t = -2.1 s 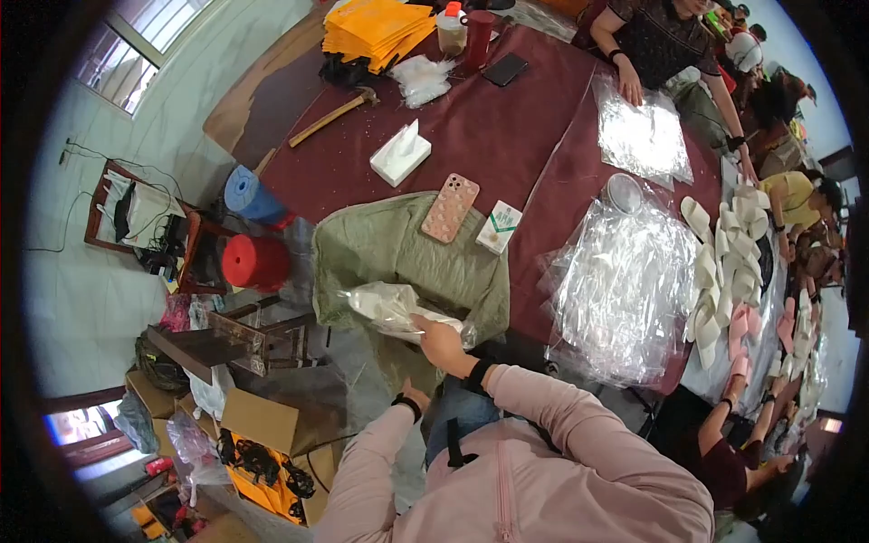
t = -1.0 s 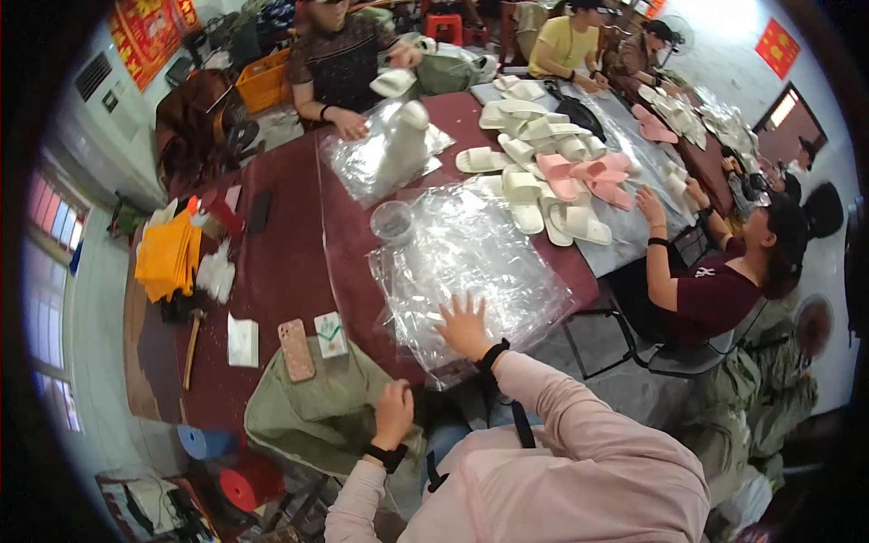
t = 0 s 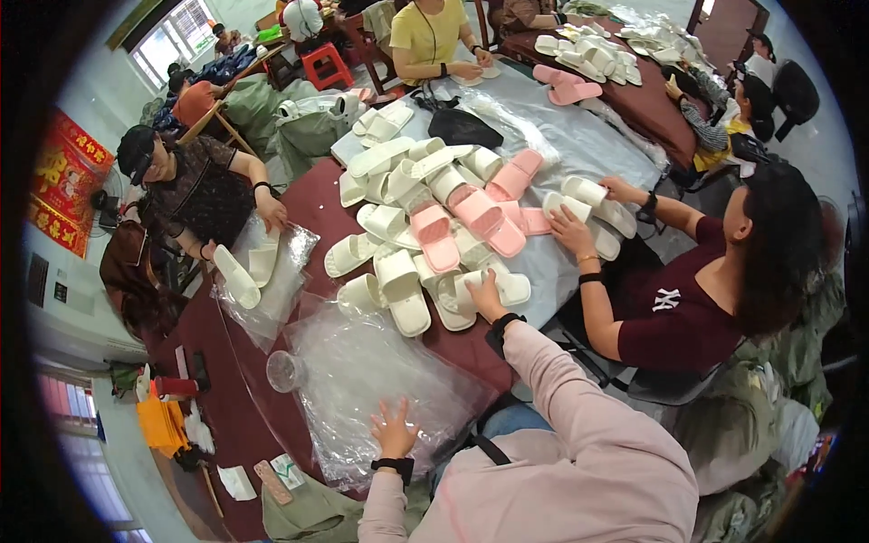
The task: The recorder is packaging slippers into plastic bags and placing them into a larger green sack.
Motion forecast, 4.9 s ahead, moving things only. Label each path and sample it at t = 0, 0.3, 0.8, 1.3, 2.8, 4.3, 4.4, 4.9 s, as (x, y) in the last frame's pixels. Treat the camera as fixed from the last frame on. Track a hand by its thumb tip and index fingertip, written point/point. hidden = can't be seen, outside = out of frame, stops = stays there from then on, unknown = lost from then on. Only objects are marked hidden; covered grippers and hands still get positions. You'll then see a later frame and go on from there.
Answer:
pair of white slippers: (482, 292) (476, 310) (480, 321) (487, 347) (465, 397) (431, 388) stops
clear plastic bag: (380, 387) (380, 387) (380, 387) (380, 387) (380, 387) (346, 381) (348, 381) (353, 378)
right hand: (466, 284)/(485, 268) (452, 320)/(464, 306) (469, 319)/(472, 313) (486, 325)/(475, 332) (436, 392)/(456, 395) (420, 377)/(408, 394) (421, 375)/(404, 389) (438, 367)/(408, 370)

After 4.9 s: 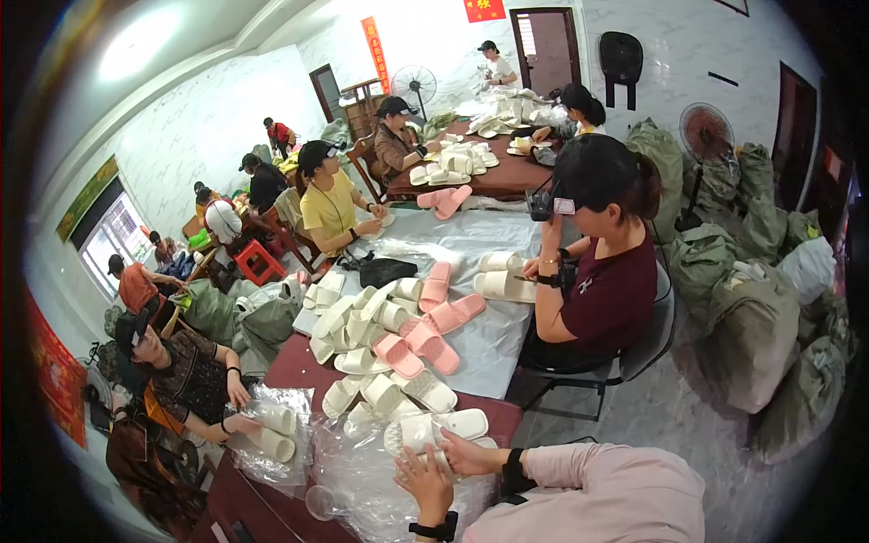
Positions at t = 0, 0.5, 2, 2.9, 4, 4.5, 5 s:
pair of white slippers: (441, 441) (439, 436) (410, 455) (416, 468) (408, 468) (386, 476) (378, 479)
clear plastic bag: (383, 475) (392, 475) (390, 471) (405, 473) (402, 472) (383, 471) (375, 474)
left hand: (440, 468)/(428, 447) (454, 468)/(441, 445) (397, 479)/(414, 464) (402, 486)/(417, 478) (383, 488)/(392, 479) (358, 499)/(375, 498) (367, 521)/(371, 508)
right hand: (442, 430)/(423, 449) (437, 438)/(425, 451) (411, 440)/(396, 452) (421, 456)/(420, 446) (434, 443)/(437, 443) (409, 432)/(416, 443) (401, 430)/(409, 444)

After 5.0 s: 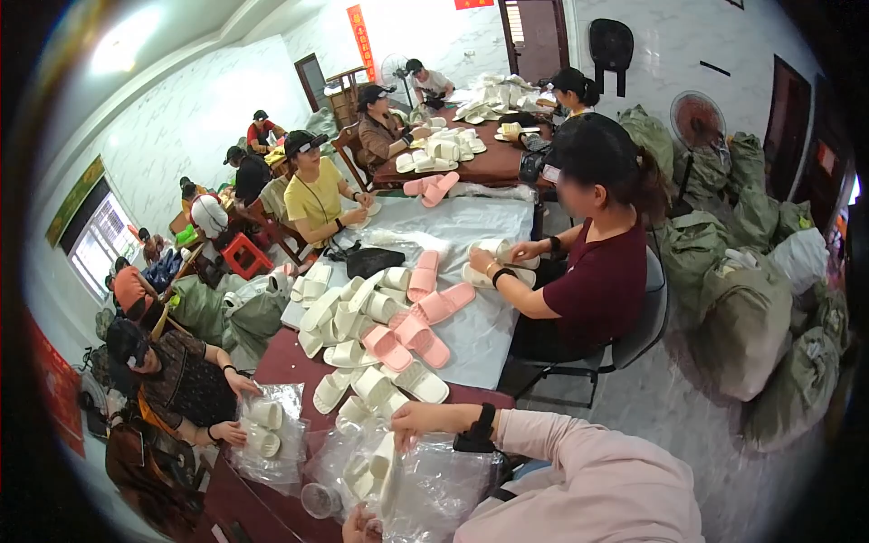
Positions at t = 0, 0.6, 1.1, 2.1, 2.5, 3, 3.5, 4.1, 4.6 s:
pair of white slippers: (372, 475) (399, 460) (399, 458) (395, 463) (409, 515) outside outside outside outside
clear plastic bag: (369, 470) (383, 463) (392, 473) (410, 459) (413, 509) outside outside outside outside
left hand: (363, 518)/(367, 504) (359, 509)/(345, 492) (363, 491)/(360, 483) (485, 467)/(470, 453) outside outside outside outside outside
right hand: (394, 425)/(403, 439) (411, 404)/(417, 415) (452, 461)/(424, 426) (453, 450)/(435, 439) (417, 471)/(407, 472) (399, 541)/(393, 542) outside outside outside

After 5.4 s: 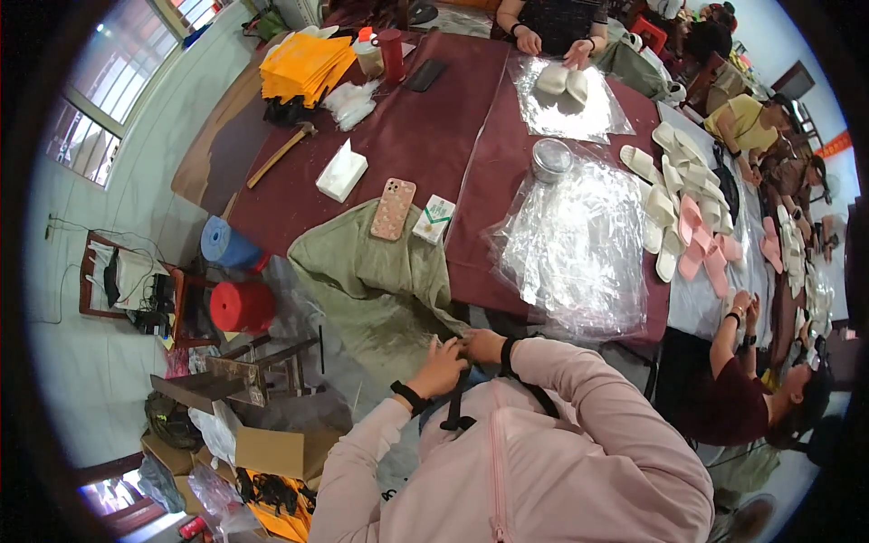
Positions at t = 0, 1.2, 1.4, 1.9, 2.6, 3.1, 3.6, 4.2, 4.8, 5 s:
green woven sack: (373, 292) (421, 305) (425, 260) stops
pair of pink slippers: (703, 261) (703, 261) (703, 261) (703, 261) (686, 229) (720, 234) (746, 243) (651, 246) (614, 238) (605, 244)
left hand: (458, 369)/(461, 363) (441, 252)/(416, 220) (460, 247)/(446, 218) (546, 286)/(557, 267) (550, 302)/(563, 280) (544, 299)/(558, 278) (554, 297)/(566, 276) (551, 302)/(559, 286) (541, 305)/(550, 291) (541, 308)/(550, 292)
right hand: (477, 359)/(472, 355) (495, 333)/(495, 326) (506, 316)/(506, 302) (566, 290)/(572, 278) (668, 259)/(674, 263) (694, 250)/(689, 246) (703, 261)/(692, 249) (630, 262)/(623, 251) (608, 254)/(608, 243) (573, 261)/(569, 242)

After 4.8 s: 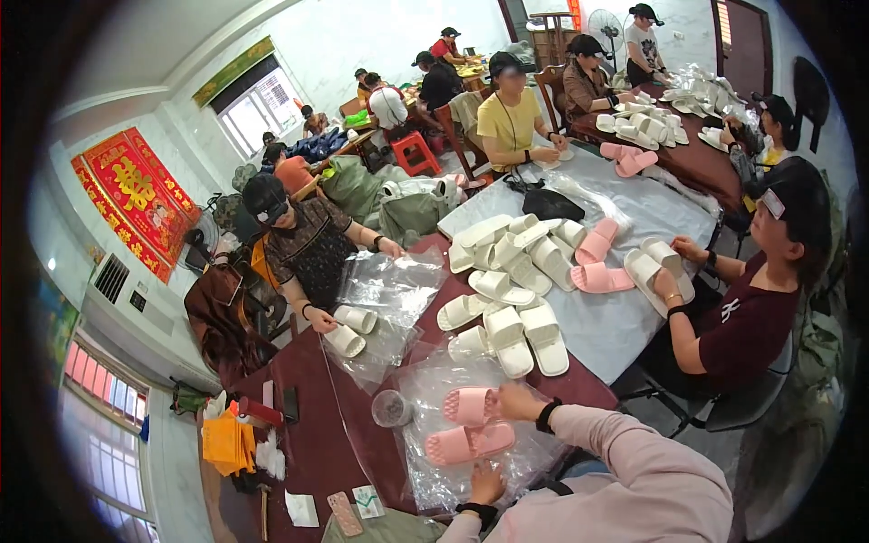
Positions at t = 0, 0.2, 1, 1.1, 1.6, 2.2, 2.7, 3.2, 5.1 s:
pair of pink slippers: (470, 425) (478, 425) (484, 424) (492, 424) (527, 458) (521, 467) (523, 452) (520, 430) (486, 429)
clear plastic bag: (462, 441) (462, 441) (462, 441) (462, 441) (461, 417) (467, 420) (463, 417) (471, 427) (491, 441)
left hand: (505, 479)/(502, 462) (507, 480)/(504, 463) (506, 477)/(504, 462) (504, 475)/(502, 462) (496, 461)/(495, 444) (480, 452)/(474, 442) (464, 446)/(461, 439) (497, 446)/(494, 434) (505, 467)/(505, 451)
right hand: (501, 412)/(496, 401) (487, 438)/(473, 428) (485, 441)/(478, 428) (495, 440)/(489, 424) (534, 470)/(524, 456) (531, 472)/(515, 461) (527, 463)/(519, 452) (525, 455)/(520, 433) (535, 474)/(508, 436)

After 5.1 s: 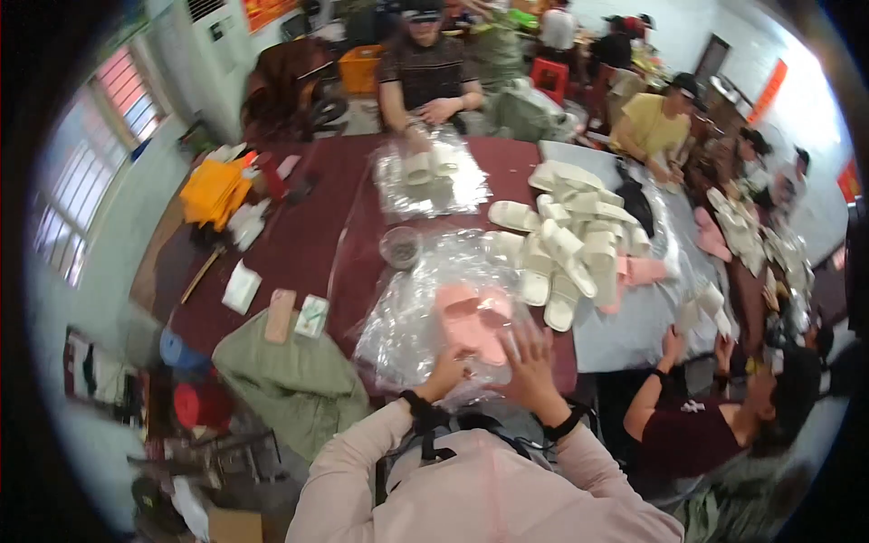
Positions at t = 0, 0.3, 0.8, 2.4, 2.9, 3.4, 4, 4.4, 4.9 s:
green woven sack: (292, 380) (292, 380) (297, 391) (283, 384) (296, 398) (292, 391) (271, 373) (296, 374) (273, 369)
pair of pink slippers: (475, 320) (491, 353) (466, 327) (336, 393) (323, 410) (323, 410) hidden hidden hidden
clear plastic bag: (475, 333) (487, 368) (465, 342) (331, 395) (324, 411) (324, 411) hidden hidden hidden
left hand: (461, 365)/(471, 351) (505, 387)/(511, 364) (372, 414)/(363, 411) (362, 453)/(359, 455) (361, 477)/(352, 475) (330, 472)/(323, 470) (333, 330)/(307, 317) (326, 330)/(316, 323) (333, 337)/(316, 320)
right hand: (491, 388)/(503, 337) (526, 354)/(518, 333) (522, 361)/(521, 344) (340, 394)/(341, 386) (376, 422)/(365, 417) (378, 416)/(381, 411) (382, 397)/(384, 386) (384, 385)/(389, 374) (364, 401)/(355, 388)

